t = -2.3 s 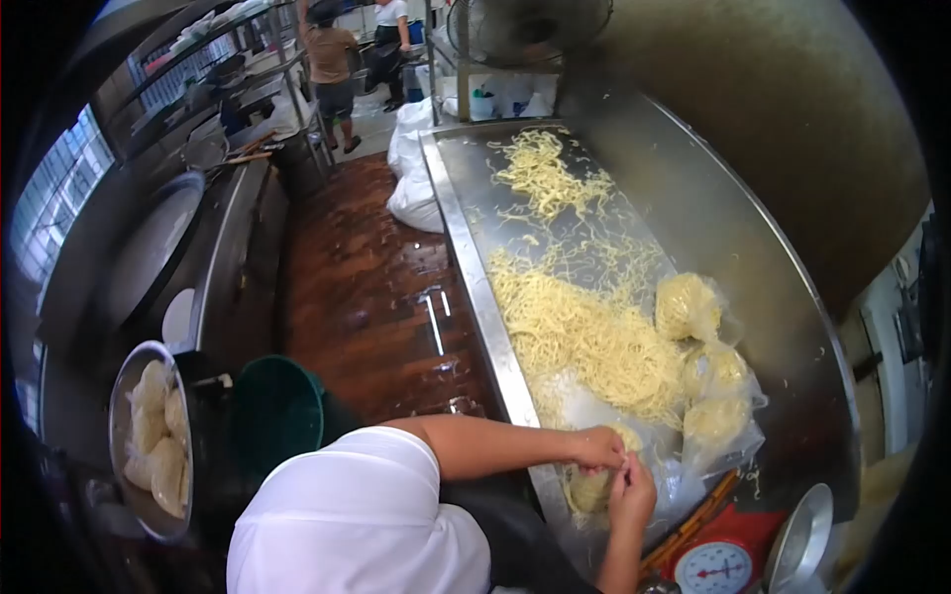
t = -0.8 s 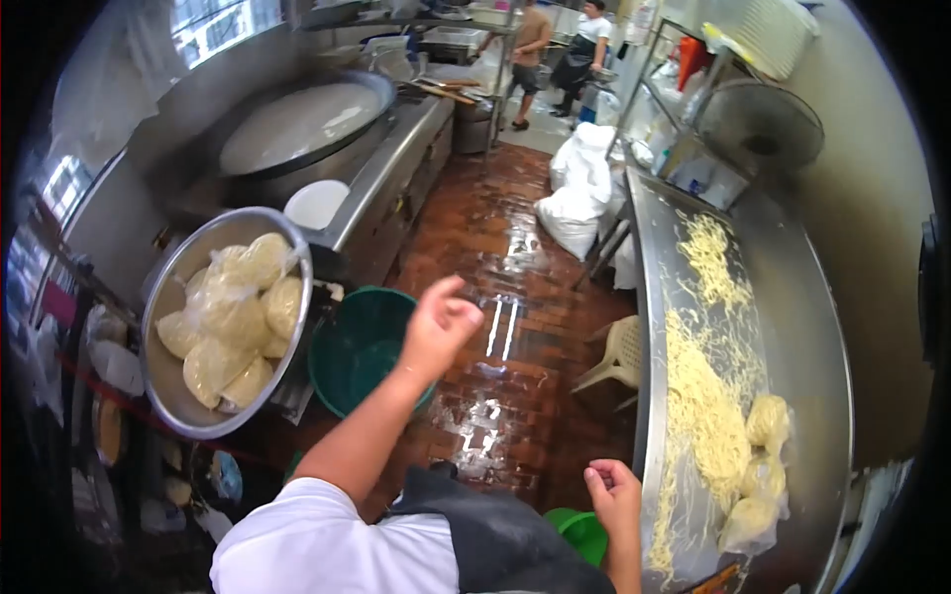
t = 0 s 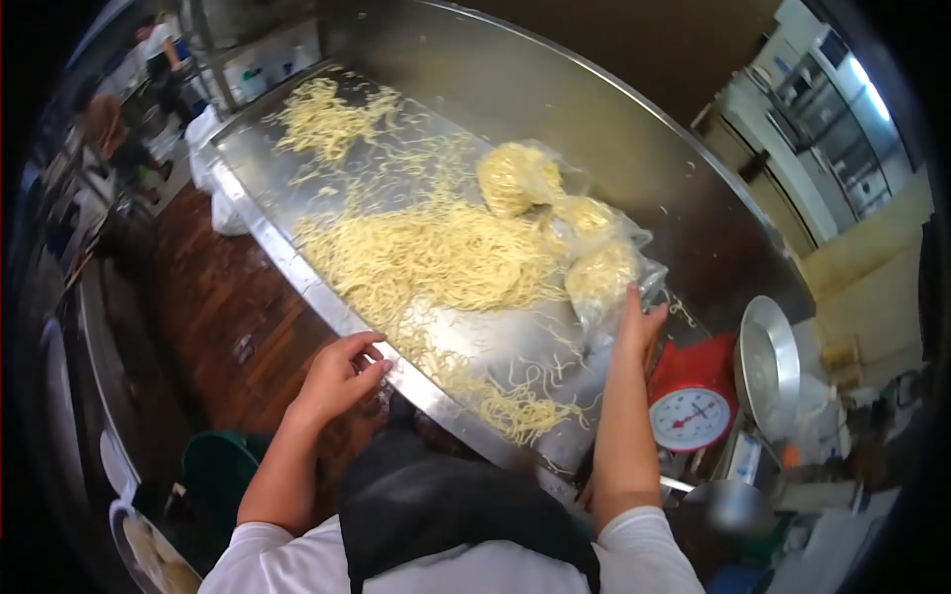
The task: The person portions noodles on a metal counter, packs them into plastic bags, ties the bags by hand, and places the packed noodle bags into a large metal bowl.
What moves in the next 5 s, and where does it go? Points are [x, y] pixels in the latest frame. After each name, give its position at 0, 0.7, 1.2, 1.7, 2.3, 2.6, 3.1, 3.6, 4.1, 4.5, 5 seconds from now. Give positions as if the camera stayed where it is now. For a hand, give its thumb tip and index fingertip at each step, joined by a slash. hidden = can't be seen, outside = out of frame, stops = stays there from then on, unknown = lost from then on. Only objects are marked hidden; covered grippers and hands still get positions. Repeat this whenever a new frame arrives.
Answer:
clear plastic bag of noodles: [605, 279] [688, 309] [805, 367] [794, 369] [791, 374] [792, 376] [787, 370] [797, 356] [520, 385] [506, 381] [501, 388]
left hand: [385, 368]/[383, 343] [444, 316]/[446, 291] [478, 372]/[480, 346] [495, 400]/[498, 376] unknown
right hand: [634, 286]/[664, 302] [785, 258]/[785, 252] [872, 325]/[875, 307] [848, 356]/[849, 345] [859, 362]/[856, 364] [867, 369]/[856, 372] [836, 351]/[847, 352] [893, 308]/[887, 308] [580, 399]/[609, 345] [512, 366]/[518, 354] [516, 346]/[519, 346]

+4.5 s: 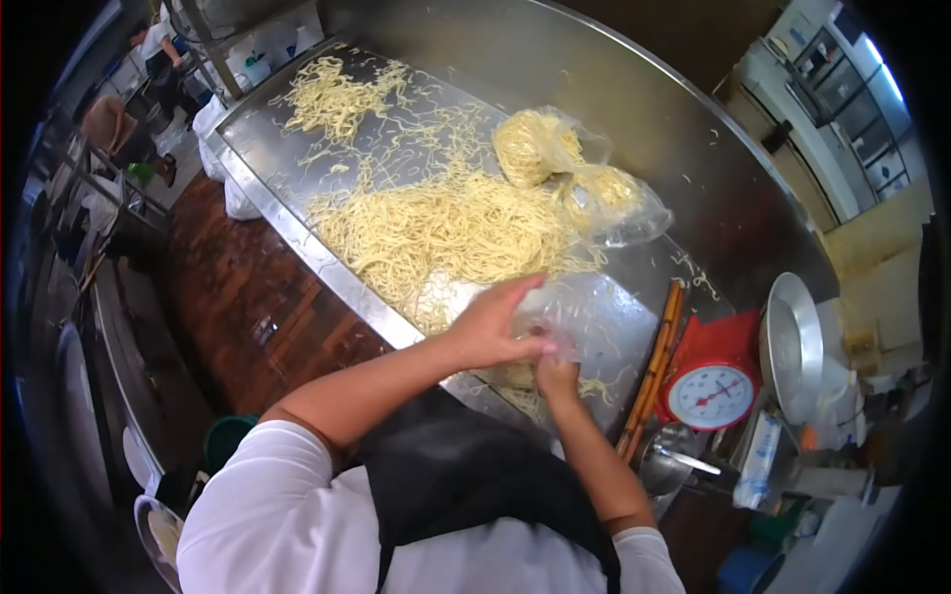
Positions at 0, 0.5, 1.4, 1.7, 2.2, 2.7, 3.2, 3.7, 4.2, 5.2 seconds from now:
clear plastic bag of noodles: [528, 356] [522, 361] [527, 358] [520, 367] [514, 365] [510, 358] [509, 362] [518, 363] [525, 346] [510, 342]
left hand: [546, 334]/[546, 294] [526, 343]/[526, 328] [541, 347]/[543, 321] [537, 349]/[540, 339] [537, 349]/[542, 333] [537, 353]/[552, 322] [522, 382]/[514, 372] [533, 351]/[535, 341] [529, 327]/[522, 318] [503, 330]/[507, 320]
right hand: [534, 341]/[540, 328] [538, 320]/[541, 320] [535, 319]/[547, 314] [520, 380]/[551, 330] [567, 317]/[540, 326] [534, 376]/[549, 366] [508, 396]/[508, 408] [534, 360]/[531, 366] [551, 317]/[542, 322] [513, 336]/[531, 303]

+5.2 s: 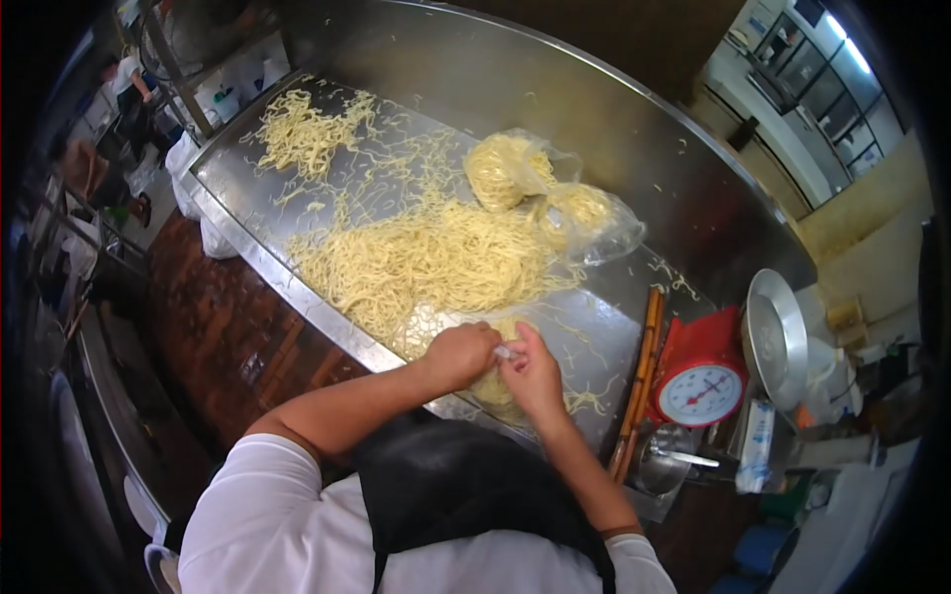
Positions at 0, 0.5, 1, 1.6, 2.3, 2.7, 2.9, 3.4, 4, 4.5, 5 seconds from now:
clear plastic bag of noodles: [501, 368] [498, 348] [515, 372] [359, 531] hidden hidden hidden hidden hidden hidden hidden
clear plastic bag of noodles: [584, 220] [584, 220] [584, 220] [584, 220] [584, 220] [584, 220] [584, 220] [583, 217] [707, 260] [804, 329] [796, 346]
left hand: [492, 357]/[495, 346] [505, 352]/[501, 360] [516, 378]/[524, 350] [366, 501]/[362, 496] [156, 586]/[154, 580] [275, 466]/[267, 449] [369, 440]/[358, 416] [420, 397]/[416, 377] [445, 368]/[444, 349] [399, 300]/[393, 265] [399, 286]/[390, 269]
right hand: [503, 362]/[517, 328] [503, 362]/[506, 343] [533, 374]/[527, 367] [391, 472]/[396, 473] [295, 548]/[296, 539] [407, 498]/[411, 486] [507, 413]/[512, 391] [594, 230]/[590, 242] [813, 152]/[806, 155] [893, 279]/[893, 270] [876, 307]/[876, 297]

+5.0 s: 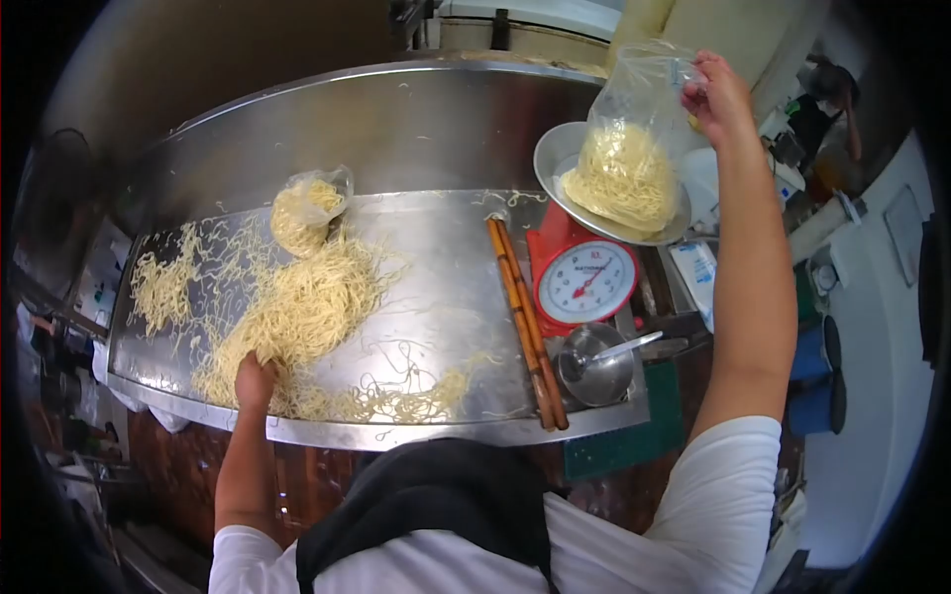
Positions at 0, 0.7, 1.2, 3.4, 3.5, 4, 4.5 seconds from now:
handful of yellow noodles: [267, 353] [253, 323] [175, 230] [98, 203] [92, 231] [236, 258] [173, 183]
left hand: [268, 364]/[258, 355] [212, 295]/[216, 287] [121, 184]/[130, 175] unknown
right hand: [698, 63]/[692, 54] [550, 95]/[542, 76] [194, 264]/[200, 236] [292, 293]/[297, 298] [310, 260]/[300, 274] [199, 224]/[201, 223] [141, 96]/[138, 100]

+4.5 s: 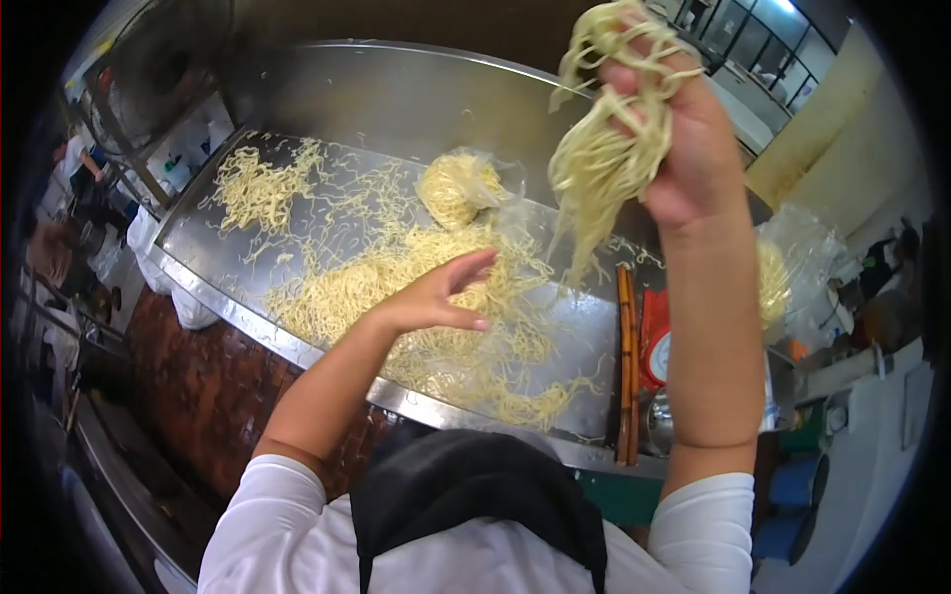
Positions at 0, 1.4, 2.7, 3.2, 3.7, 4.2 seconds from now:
clear plastic bag of noodles: [780, 279] [780, 279] [780, 279] [755, 276] [762, 292] [764, 292]
handful of yellow noodles: [609, 134] [659, 212] [667, 372] [753, 390] [885, 252] [810, 215]
left hand: [488, 325]/[496, 270] [421, 294]/[411, 286] [846, 207]/[827, 196] [824, 209]/[813, 215] [781, 264]/[786, 247] [792, 239]/[790, 239]
right hand: [653, 41]/[612, 24] [689, 142]/[680, 131] [664, 370]/[662, 344] [752, 384]/[754, 359] [916, 258]/[911, 235] [830, 206]/[819, 192]

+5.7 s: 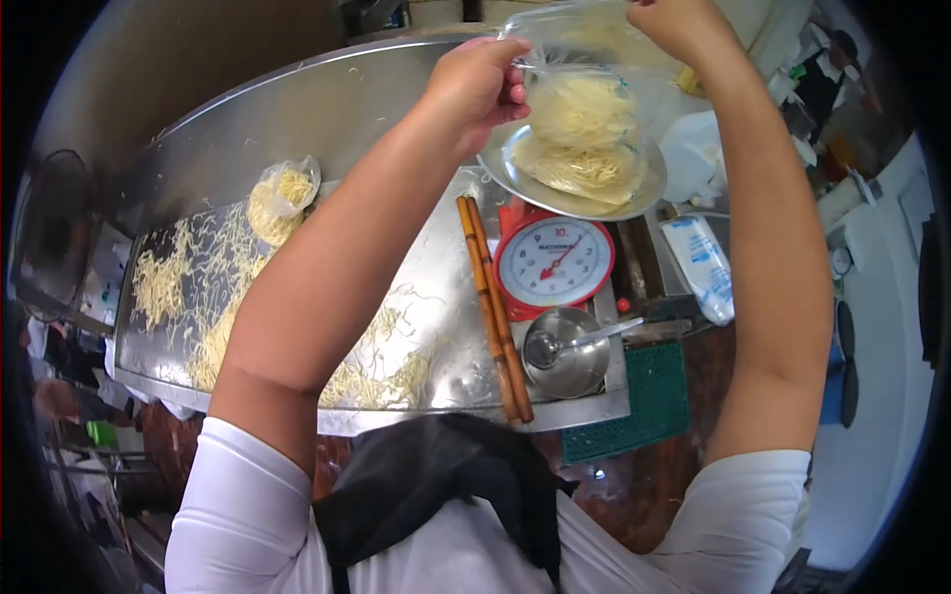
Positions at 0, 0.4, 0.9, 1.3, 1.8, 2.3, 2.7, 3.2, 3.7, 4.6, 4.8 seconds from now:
clear plastic bag of noodles: [580, 137] [579, 136] [341, 245] [342, 370] [369, 362] [384, 368] [389, 371] [373, 364] [387, 370] [379, 375] [376, 375]
left hand: [529, 45]/[528, 53] [461, 53]/[457, 58] [165, 208]/[164, 205] [255, 388]/[257, 388] [346, 384]/[317, 342] [338, 357]/[328, 345] [342, 349]/[335, 343] [335, 357]/[317, 323] [352, 353]/[336, 323] [333, 363]/[327, 355] [331, 355]/[325, 340]
right hand: [633, 12]/outside [639, 19]/[629, 19] [411, 54]/[402, 56] [400, 376]/[385, 311] [348, 359]/[344, 343] [361, 332]/[358, 339] [361, 328]/[362, 334] [333, 296]/[329, 318] [335, 335]/[342, 349] [344, 348]/[354, 360] [351, 329]/[355, 344]

